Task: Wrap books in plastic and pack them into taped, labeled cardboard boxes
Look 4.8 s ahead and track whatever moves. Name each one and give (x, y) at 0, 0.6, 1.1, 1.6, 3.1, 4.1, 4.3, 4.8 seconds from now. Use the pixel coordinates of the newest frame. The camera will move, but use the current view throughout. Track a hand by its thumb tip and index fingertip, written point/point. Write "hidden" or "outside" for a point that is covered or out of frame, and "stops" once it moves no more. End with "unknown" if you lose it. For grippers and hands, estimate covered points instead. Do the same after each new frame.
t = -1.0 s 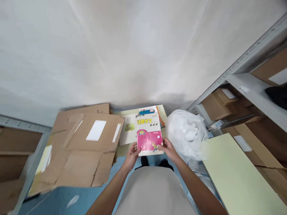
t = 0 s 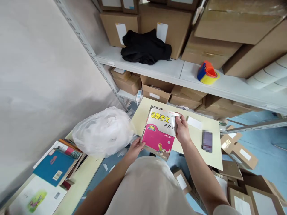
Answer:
pink and white book: (160, 131) (162, 121) (165, 116) (171, 112) (173, 117) (167, 110) (167, 108) (161, 112)
left hand: (146, 141)/(147, 139) (144, 121)/(144, 123) (146, 113)/(149, 115) (154, 120)/(152, 116) (153, 122)/(154, 119) (155, 118)/(156, 117) (155, 116)/(155, 113) (151, 120)/(150, 113)
right hand: (177, 116)/(175, 114) (183, 114)/(182, 112) (182, 113)/(181, 109) (185, 102)/(183, 96) (192, 111)/(191, 102) (180, 113)/(178, 103) (174, 121)/(173, 112) (167, 122)/(168, 115)

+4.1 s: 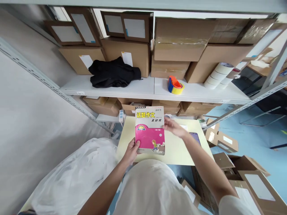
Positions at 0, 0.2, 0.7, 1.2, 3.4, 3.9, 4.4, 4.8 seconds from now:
pink and white book: (150, 130) (150, 127) (146, 132) (134, 129) (132, 127) stops
orange and blue tape dispenser: (175, 86) (175, 86) (175, 86) (175, 86) (175, 85) (177, 136) (179, 143) (180, 140)
left hand: (140, 141)/(142, 137) (140, 138)/(141, 134) (138, 142)/(135, 134) (127, 136)/(128, 131) (176, 88)/(171, 84) (178, 143)/(174, 136) (181, 150)/(177, 142) (164, 156)/(162, 152)
right hand: (163, 129)/(159, 119) (159, 138)/(157, 129) (154, 140)/(154, 131) (139, 135)/(138, 130) (180, 88)/(181, 85) (181, 145)/(183, 136) (184, 150)/(186, 144) (182, 150)/(181, 142)

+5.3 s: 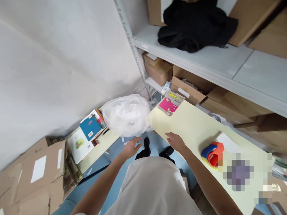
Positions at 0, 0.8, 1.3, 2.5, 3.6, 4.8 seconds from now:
pink and white book: (171, 103) (171, 103) (171, 103) (171, 103) (171, 103) (191, 114)
translucent white wrapping sheet: hidden (122, 117) (93, 98) (169, 128) (170, 128) (167, 128)
left hand: (142, 144)/(144, 139) (124, 120)/(123, 113) (95, 97)/(101, 97) (151, 111)/(153, 107) (165, 122)/(166, 115) (176, 117)/(177, 113)
right hand: (169, 138)/(164, 135) (123, 116)/(121, 115) (87, 90)/(100, 77) (203, 148)/(211, 144) (181, 134)/(187, 129) (195, 129)/(192, 127)

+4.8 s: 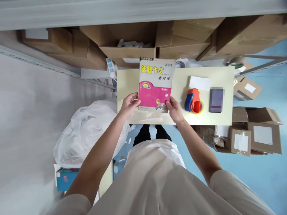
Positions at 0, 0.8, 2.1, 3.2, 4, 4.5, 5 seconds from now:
pink and white book: (155, 85) (168, 107) (156, 107) (151, 102) (148, 104) (132, 84) (128, 82)
translucent white wrapping sheet: (143, 115) (143, 115) (152, 110) (151, 105) (147, 107) (131, 87) (128, 85)
left hand: (142, 101)/(141, 94) (162, 121)/(164, 111) (143, 112)/(146, 109) unknown
right hand: (167, 101)/(163, 98) (176, 120)/(183, 113) (147, 126)/(148, 114) (149, 119)/(151, 110) (156, 117)/(159, 111) (139, 99)/(143, 92) (141, 102)/(146, 95)

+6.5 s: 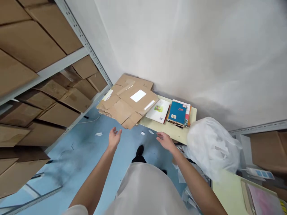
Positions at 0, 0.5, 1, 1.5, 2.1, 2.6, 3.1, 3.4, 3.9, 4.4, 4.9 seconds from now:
cardboard box with white label: (134, 103) (131, 101) (120, 111) (166, 135) outside outside outside outside outside outside outside
left hand: (122, 129)/(118, 126) (116, 115)/(114, 116) (96, 120)/(99, 119) (136, 110)/(134, 100) (249, 205)/(237, 196) outside outside outside outside outside outside
right hand: (157, 138)/(156, 134) (129, 118)/(127, 113) (146, 97)/(151, 93) (216, 153)/(214, 149) outside outside outside outside outside outside outside

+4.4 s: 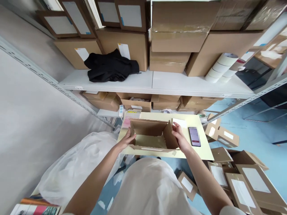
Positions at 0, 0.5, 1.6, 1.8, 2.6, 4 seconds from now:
orange and blue tape dispenser: (178, 134) (178, 134) (178, 134) (178, 134) (178, 134) (159, 131)
cardboard box with white label: (152, 135) (150, 138) (146, 139) (147, 139) (148, 138) (152, 144)
left hand: (135, 133)/(133, 125) (133, 133)/(135, 130) (126, 148)/(129, 136) (131, 146)/(130, 136) (139, 145)/(133, 130) (145, 157)/(146, 135)
right hand: (172, 131)/(172, 124) (172, 138)/(168, 135) (166, 159)/(162, 146) (163, 147)/(164, 140) (159, 140)/(161, 130) (164, 124)/(169, 131)

